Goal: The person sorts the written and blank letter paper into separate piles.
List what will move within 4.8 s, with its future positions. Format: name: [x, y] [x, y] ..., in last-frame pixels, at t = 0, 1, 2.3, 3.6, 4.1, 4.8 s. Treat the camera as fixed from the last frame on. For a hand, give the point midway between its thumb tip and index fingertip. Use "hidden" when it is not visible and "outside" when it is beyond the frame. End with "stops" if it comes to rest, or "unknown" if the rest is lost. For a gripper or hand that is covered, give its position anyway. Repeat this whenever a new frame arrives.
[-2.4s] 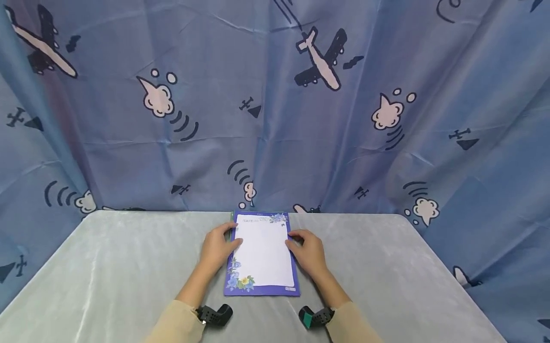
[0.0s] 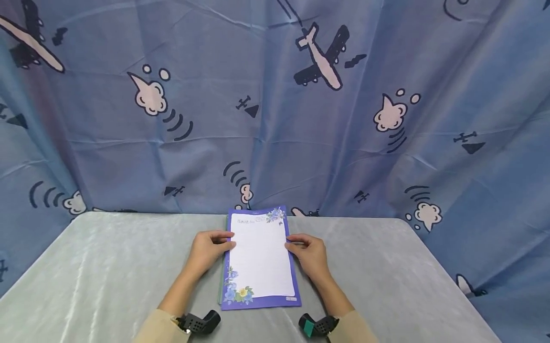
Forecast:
purple-bordered written letter sheet: [260, 256] [268, 248] [283, 244] [341, 229] [337, 233] [338, 241]
left hand: [243, 239] [248, 225] [258, 219] [312, 205] [311, 211] [311, 223]
right hand: [295, 240] [306, 227] [324, 221] [382, 204] [378, 211] [372, 219]

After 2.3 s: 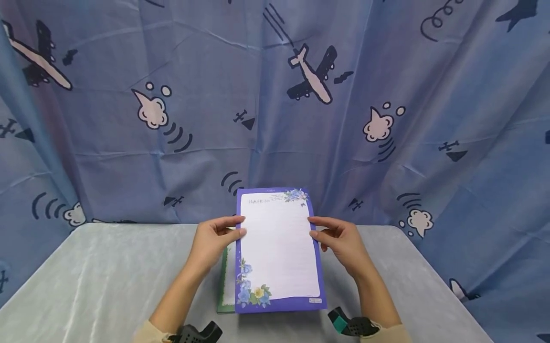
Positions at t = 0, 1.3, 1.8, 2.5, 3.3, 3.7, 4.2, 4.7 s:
purple-bordered written letter sheet: [278, 248] [332, 231] [329, 236] [331, 245] [327, 257] [325, 264] stops
left hand: [254, 225] [306, 211] [305, 217] [306, 229] [304, 241] [302, 250] stops
right hand: [318, 226] [372, 209] [369, 215] [364, 224] [357, 236] [352, 242] stops

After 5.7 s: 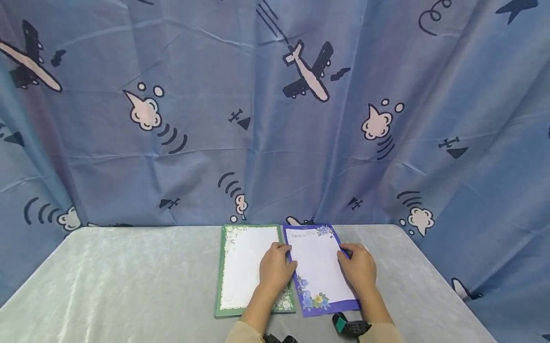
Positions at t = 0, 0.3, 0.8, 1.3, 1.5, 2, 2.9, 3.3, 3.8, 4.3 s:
green-bordered blank letter sheet: [253, 268] [253, 268] [253, 268] [253, 268] [253, 268] [253, 268] [252, 266] [252, 265] [250, 261] [245, 257]
left hand: [300, 252] [301, 248] [301, 255] [240, 237] [229, 232] [225, 240] [236, 256] [236, 258] [235, 258] [227, 254]
right hand: [351, 248] [350, 249] [328, 248] [316, 233] [315, 232] [298, 234] [291, 250] [289, 253] stops

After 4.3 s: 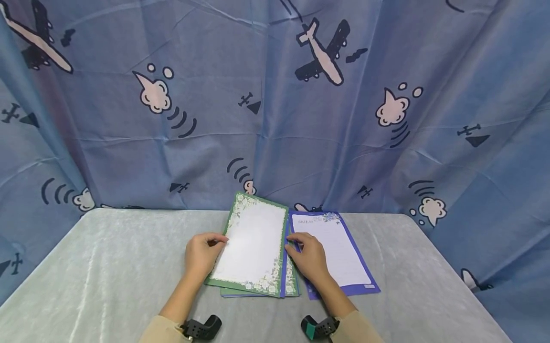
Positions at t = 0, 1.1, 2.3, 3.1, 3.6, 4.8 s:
green-bordered blank letter sheet: [253, 243] [255, 242] [262, 234] [272, 227] [281, 223] [329, 210]
left hand: [236, 240] [239, 236] [243, 229] [250, 222] [257, 220] [303, 199]
right hand: [296, 241] [294, 239] [303, 225] [316, 214] [324, 207] [371, 194]

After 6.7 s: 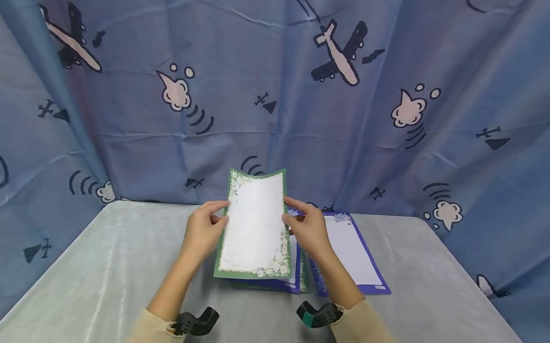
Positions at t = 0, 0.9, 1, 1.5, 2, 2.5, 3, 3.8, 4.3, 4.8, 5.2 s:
green-bordered blank letter sheet: [255, 224] [201, 229] [199, 231] [198, 241] [195, 246] stops
left hand: [238, 209] [185, 212] [185, 214] [184, 224] [183, 235] [183, 237] [208, 231] [249, 245] [250, 252] stops
right hand: [292, 206] [240, 213] [240, 217] [239, 228] [237, 237] [238, 233] [256, 235] [311, 243] [307, 246] [307, 248] [310, 244]

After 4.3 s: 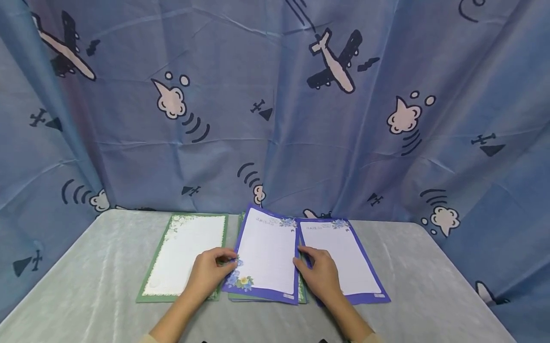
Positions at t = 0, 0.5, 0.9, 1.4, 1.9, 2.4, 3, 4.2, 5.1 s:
purple-bordered written letter sheet: [266, 252] [267, 248] [269, 244] [269, 245] [272, 238] [297, 218] [318, 213] [327, 219] [325, 222]
left hand: [247, 260] [247, 260] [247, 258] [249, 255] [250, 235] [270, 211] [290, 209] [296, 212] [298, 214]
right hand: [305, 253] [304, 255] [307, 251] [309, 245] [317, 233] [346, 219] [370, 213] stops

